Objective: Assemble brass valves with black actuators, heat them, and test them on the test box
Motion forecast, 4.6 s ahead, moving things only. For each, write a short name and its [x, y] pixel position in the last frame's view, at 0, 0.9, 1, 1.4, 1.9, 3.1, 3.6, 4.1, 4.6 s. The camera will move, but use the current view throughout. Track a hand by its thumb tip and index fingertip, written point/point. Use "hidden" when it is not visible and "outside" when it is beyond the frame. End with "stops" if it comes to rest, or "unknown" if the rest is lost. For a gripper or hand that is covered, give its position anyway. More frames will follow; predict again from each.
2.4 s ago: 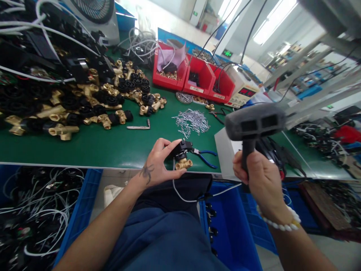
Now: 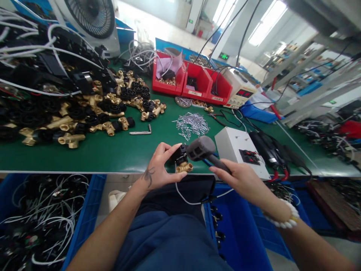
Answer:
dark gray rubber mallet: [207, 153] [289, 128] [223, 148] [205, 157] [244, 141] [279, 123] [233, 144] [218, 150] [276, 122]
left hand: [185, 172]/[183, 144] [186, 173]/[184, 145] [186, 173]/[184, 145] [186, 172]/[185, 146] [187, 173]/[185, 145] [188, 173]/[182, 159] [188, 172]/[182, 146] stops
right hand: [215, 166]/[228, 177] [236, 153]/[240, 166] [220, 164]/[230, 174] [213, 167]/[225, 175] [220, 159]/[233, 174] [232, 147]/[230, 153] [235, 153]/[232, 171] [229, 156]/[234, 175] [252, 139]/[244, 163]

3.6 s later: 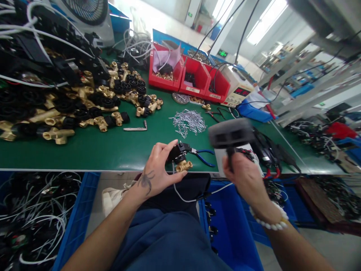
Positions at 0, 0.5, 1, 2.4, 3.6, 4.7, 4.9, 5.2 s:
dark gray rubber mallet: [230, 142] [215, 148] [274, 120] [226, 142] [184, 141] [224, 149] [238, 145] [213, 153]
left hand: [184, 170]/[179, 144] [184, 171]/[180, 143] [184, 171]/[181, 143] [184, 170]/[181, 143] [184, 173]/[180, 160] stops
right hand: [232, 152]/[228, 169] [225, 154]/[230, 173] [250, 137]/[240, 161] [220, 155]/[227, 173] [187, 158]/[190, 159] [227, 158]/[226, 174] [234, 152]/[230, 172] [220, 158]/[224, 174]

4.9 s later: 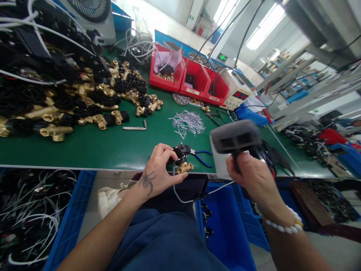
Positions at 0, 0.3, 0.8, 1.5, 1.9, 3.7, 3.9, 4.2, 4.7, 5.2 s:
dark gray rubber mallet: [236, 146] [212, 154] [245, 149] [257, 149] [227, 152] hidden hidden hidden [195, 139] [226, 142]
left hand: [184, 171]/[177, 161] [184, 171]/[177, 162] [184, 170]/[179, 152] [185, 171]/[183, 146] [185, 170]/[183, 146] unknown
right hand: [232, 153]/[227, 173] [218, 159]/[222, 175] [227, 155]/[225, 174] [236, 155]/[232, 177] [225, 159]/[225, 178] unknown

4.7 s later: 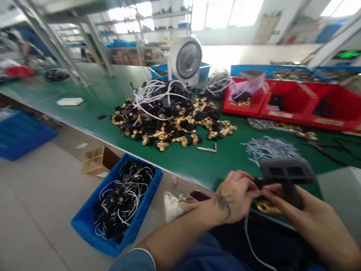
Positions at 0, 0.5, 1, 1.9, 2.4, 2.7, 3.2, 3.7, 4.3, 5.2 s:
dark gray rubber mallet: [288, 178] outside outside [302, 207] outside [356, 213] outside [299, 209] [340, 207] [335, 205]
left hand: [259, 194]/[256, 193] [270, 215]/[256, 198] stops
right hand: [261, 191]/[264, 193] outside/[324, 207] outside [308, 219]/[340, 247] outside [326, 215]/outside [333, 210]/outside [297, 221]/[344, 254] [313, 211]/[357, 247] [299, 209]/[312, 225]

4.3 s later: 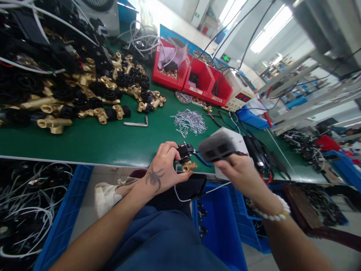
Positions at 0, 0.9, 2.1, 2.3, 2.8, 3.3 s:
dark gray rubber mallet: [219, 151] [218, 150] [199, 149] [199, 149] [200, 148] [203, 130]
brass valve with black actuator and white cable: [186, 156] [185, 157] [187, 159] [187, 159] [187, 159] [176, 153]
left hand: [187, 168]/[178, 161] [187, 169]/[179, 162] [188, 173]/[183, 161] [190, 174]/[183, 159] [182, 161]/[181, 163] [177, 151]/[174, 144]
right hand: [208, 158]/[222, 171] [202, 160]/[207, 166] [192, 150]/[191, 156] [187, 157]/[188, 153] [187, 156]/[188, 152] [200, 124]/[197, 137]

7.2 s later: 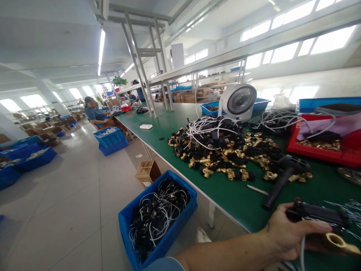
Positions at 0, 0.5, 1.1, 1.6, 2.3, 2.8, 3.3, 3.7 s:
brass valve with black actuator and white cable: [320, 224] [319, 222] [341, 229] [353, 244] outside outside outside [355, 247]
left hand: [340, 232]/[315, 209] [334, 229]/[305, 204] [345, 226]/[312, 201] outside/[312, 199] outside/[346, 222] outside outside/[323, 215] [351, 241]/[313, 208]

